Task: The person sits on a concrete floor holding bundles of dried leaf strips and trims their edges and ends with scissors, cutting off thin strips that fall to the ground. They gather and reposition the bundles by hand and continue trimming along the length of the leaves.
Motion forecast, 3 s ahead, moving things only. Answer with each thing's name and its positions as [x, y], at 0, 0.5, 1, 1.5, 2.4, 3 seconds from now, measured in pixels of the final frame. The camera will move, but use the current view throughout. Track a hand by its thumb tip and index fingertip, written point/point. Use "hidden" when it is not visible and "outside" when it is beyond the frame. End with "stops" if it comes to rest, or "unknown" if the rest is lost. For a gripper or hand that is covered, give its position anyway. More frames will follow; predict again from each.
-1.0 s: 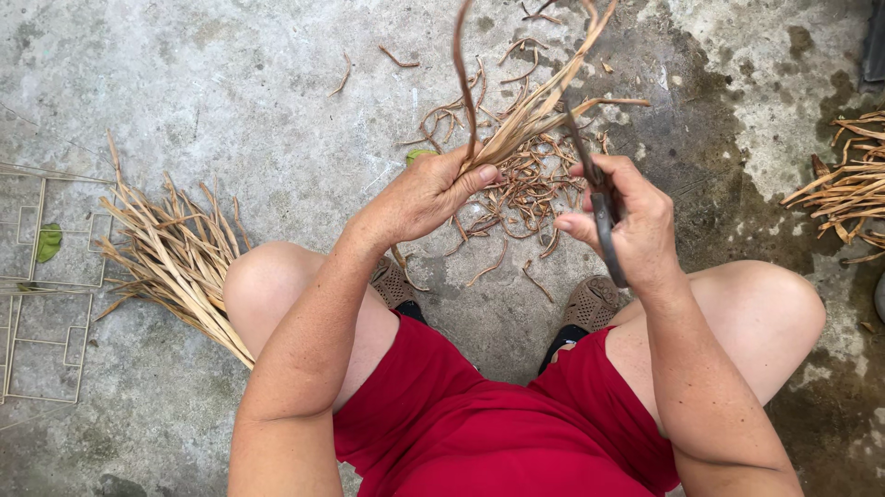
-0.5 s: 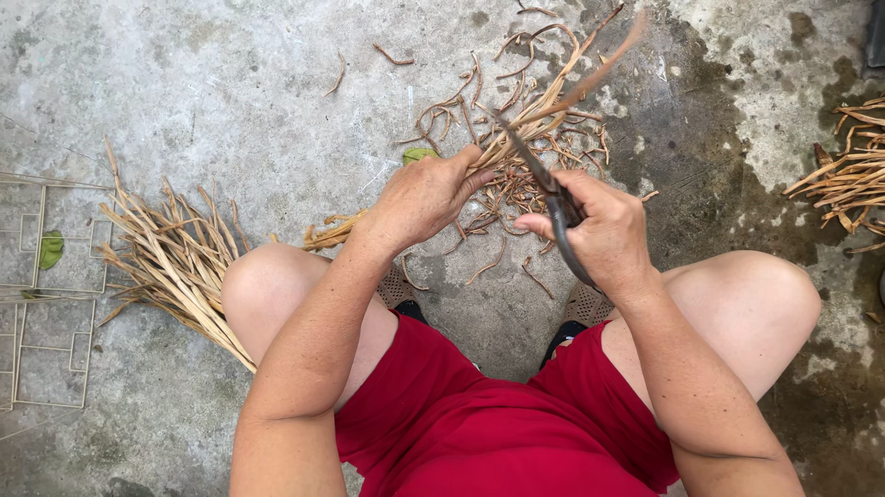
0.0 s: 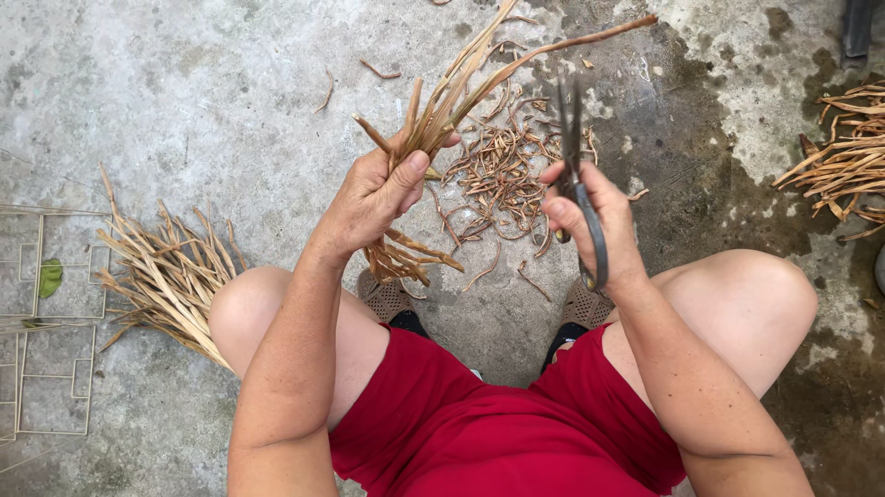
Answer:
bundle of dried leaf strips: [413, 148] [437, 162] [440, 161] [431, 165] [405, 199] [398, 138]
black metal scissors: [574, 182] [564, 184] [567, 184] [585, 165] [595, 150] [534, 159]
left hand: [426, 159]/[453, 137] [448, 178]/[468, 161] [448, 176]/[468, 172] [439, 178]/[470, 175] [400, 200]/[445, 219] [386, 108]/[429, 127]
right hand: [547, 196]/[549, 176] [526, 216]/[540, 180] [531, 230]/[549, 186] [565, 191]/[560, 167] [602, 186]/[563, 157] [489, 217]/[510, 160]

